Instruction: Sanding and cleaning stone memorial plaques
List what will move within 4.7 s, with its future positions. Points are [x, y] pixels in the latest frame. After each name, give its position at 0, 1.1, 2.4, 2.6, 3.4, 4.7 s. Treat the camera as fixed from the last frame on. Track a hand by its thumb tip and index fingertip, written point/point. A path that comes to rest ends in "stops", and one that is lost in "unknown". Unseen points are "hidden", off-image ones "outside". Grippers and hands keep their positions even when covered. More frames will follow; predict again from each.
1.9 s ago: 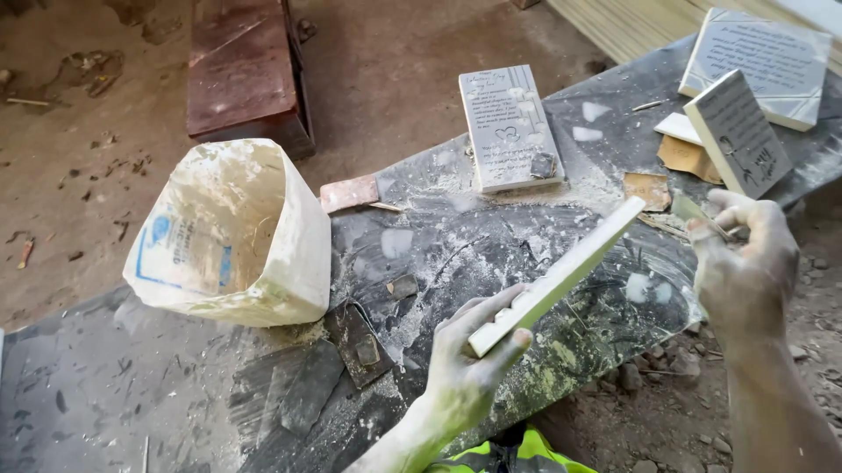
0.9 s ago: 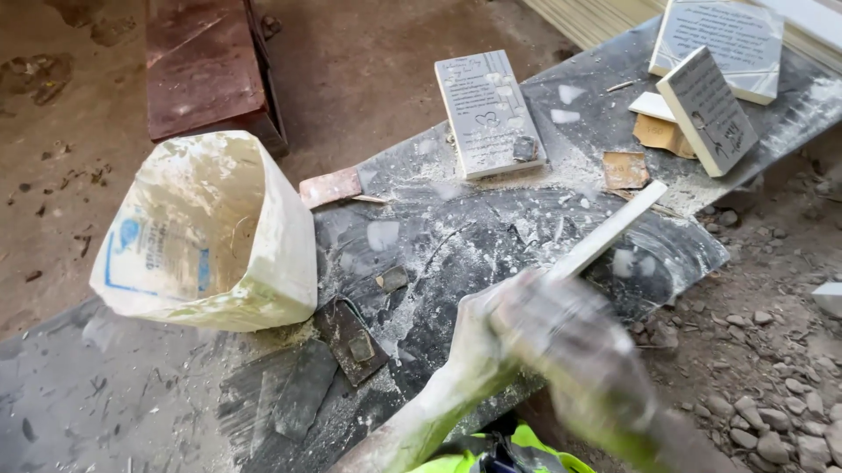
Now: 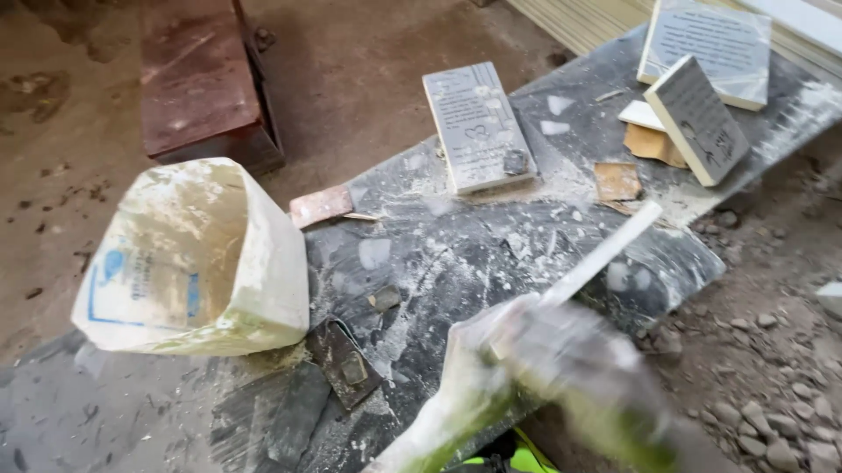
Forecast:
engraved stone plaque with faceted border: [576, 277] [567, 282] [566, 290] [566, 296] [567, 294] [573, 281]
right hand: [532, 355]/[511, 344] [643, 265]/[618, 253] [667, 237]/[658, 230] [661, 259]/[641, 248] [652, 246]/[636, 229] [680, 232]/[664, 213]

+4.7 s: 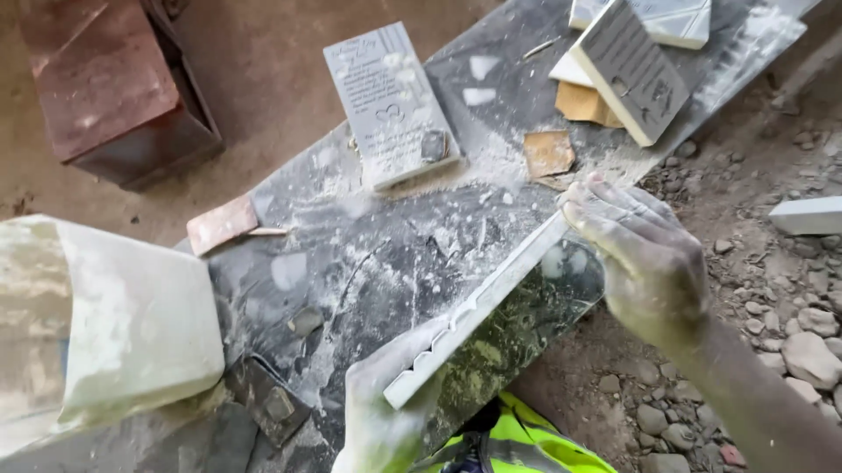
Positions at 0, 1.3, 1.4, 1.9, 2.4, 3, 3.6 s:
engraved stone plaque with faceted border: [482, 302] [488, 314] [489, 309] [489, 311] [522, 281] [478, 280] [496, 272]
folded gray sandpaper piece: hidden hidden hidden [625, 198] [648, 97] hidden hidden
left hand: [443, 356]/[444, 321] [440, 379]/[451, 330] [435, 378]/[454, 336] [448, 388]/[443, 337] [476, 401]/[477, 303] [476, 330]/[468, 277] [478, 308]/[478, 256]
right hand: [596, 230]/[575, 212] [459, 389]/[435, 384] [515, 327]/[499, 328] [627, 198]/[618, 168] [707, 77]/[676, 140] [558, 228]/[536, 200] [543, 306]/[515, 318]

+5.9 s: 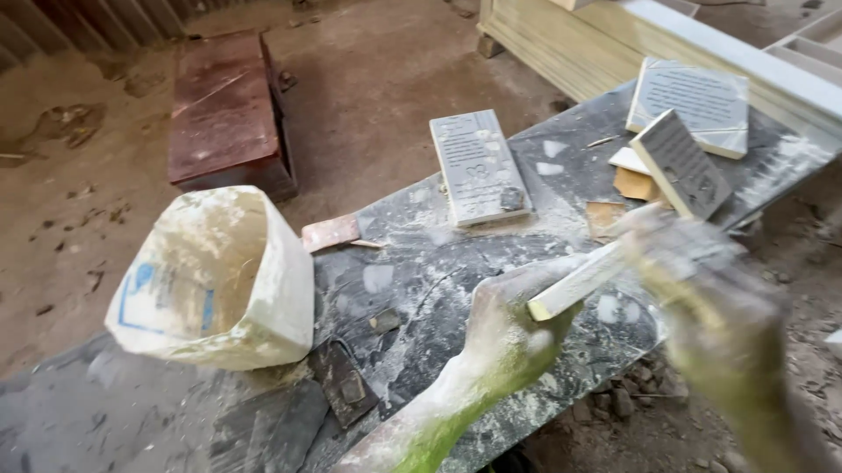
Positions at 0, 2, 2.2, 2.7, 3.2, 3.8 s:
engraved stone plaque with faceted border: [592, 273] [603, 279] [581, 290] [573, 275] [571, 277] [560, 272]
left hand: [576, 294]/[592, 256] [582, 300]/[579, 298] [575, 312]/[575, 281] [536, 345]/[548, 309] [549, 306]/[552, 297] [548, 302]/[553, 262]
right hand: [631, 275]/[615, 255] [662, 297]/[637, 282] [750, 270]/[737, 247] [579, 388]/[567, 387] [596, 371]/[581, 373] [552, 338]/[510, 321]

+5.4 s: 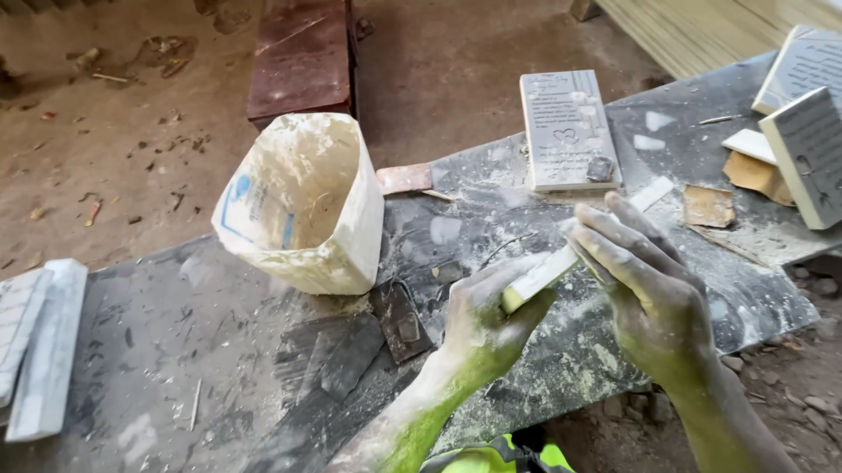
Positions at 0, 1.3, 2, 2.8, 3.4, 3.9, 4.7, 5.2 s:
engraved stone plaque with faceted border: [574, 255] [594, 260] [589, 269] [587, 275] [582, 270] [578, 267] [602, 239] [585, 259]
left hand: [551, 296]/[546, 255] [557, 311]/[564, 291] [547, 319]/[548, 284] [550, 322]/[549, 287] [539, 319]/[545, 279] [548, 308]/[549, 285] [542, 284]/[552, 277] [555, 292]/[556, 259]
right hand: [578, 266]/[576, 234] [615, 296]/[594, 277] [609, 304]/[578, 302] [647, 263]/[655, 278] [609, 270]/[604, 274] [659, 241]/[654, 225] [553, 290]/[540, 266] [631, 261]/[609, 275]

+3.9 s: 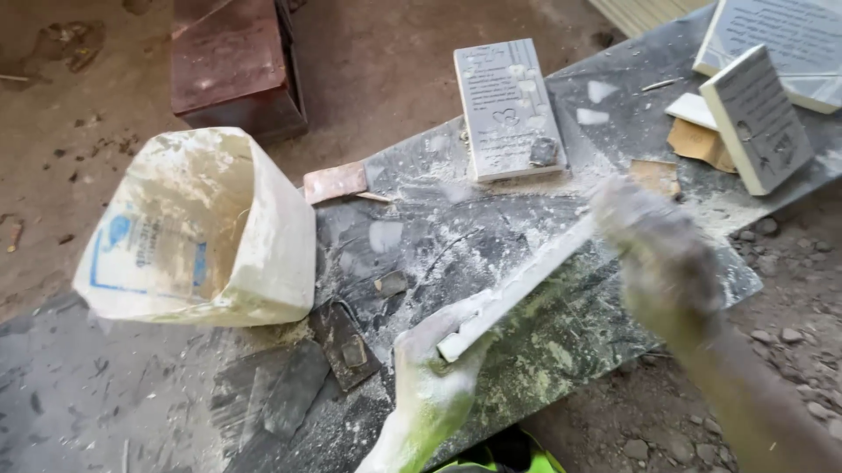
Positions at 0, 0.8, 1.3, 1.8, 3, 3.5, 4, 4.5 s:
engraved stone plaque with faceted border: [524, 282] [546, 251] [530, 276] [531, 270] [547, 265] [541, 255] [534, 242] [564, 243]
left hand: [495, 331]/[495, 306] [485, 307]/[496, 297] [500, 316]/[499, 277] [494, 314]/[498, 277] [505, 339]/[494, 299] [496, 331]/[505, 298] [527, 301]/[513, 246] [544, 301]/[530, 271]
right hand: [609, 239]/[602, 223] [497, 315]/[479, 292] [578, 272]/[556, 290] [563, 284]/[533, 260] [643, 188]/[652, 170] unknown

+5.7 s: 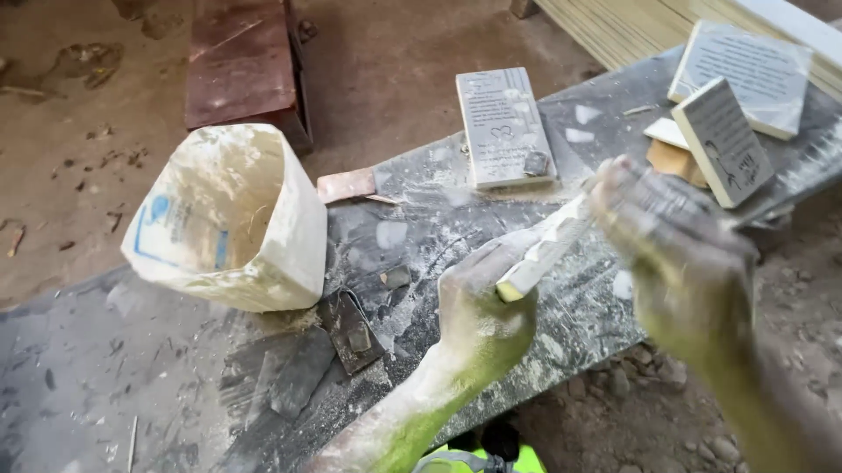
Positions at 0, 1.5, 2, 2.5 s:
engraved stone plaque with faceted border: [555, 243] [549, 267] [663, 178] [638, 205]
folded gray sandpaper piece: hidden hidden [766, 195] [690, 223]
left hand: [528, 270]/[541, 244] [545, 330]/[589, 332] [384, 199]/[380, 170] [457, 213]/[486, 199]
right hand: [606, 245]/[595, 219] [631, 224]/[571, 229] [691, 215]/[705, 180] [627, 263]/[663, 199]

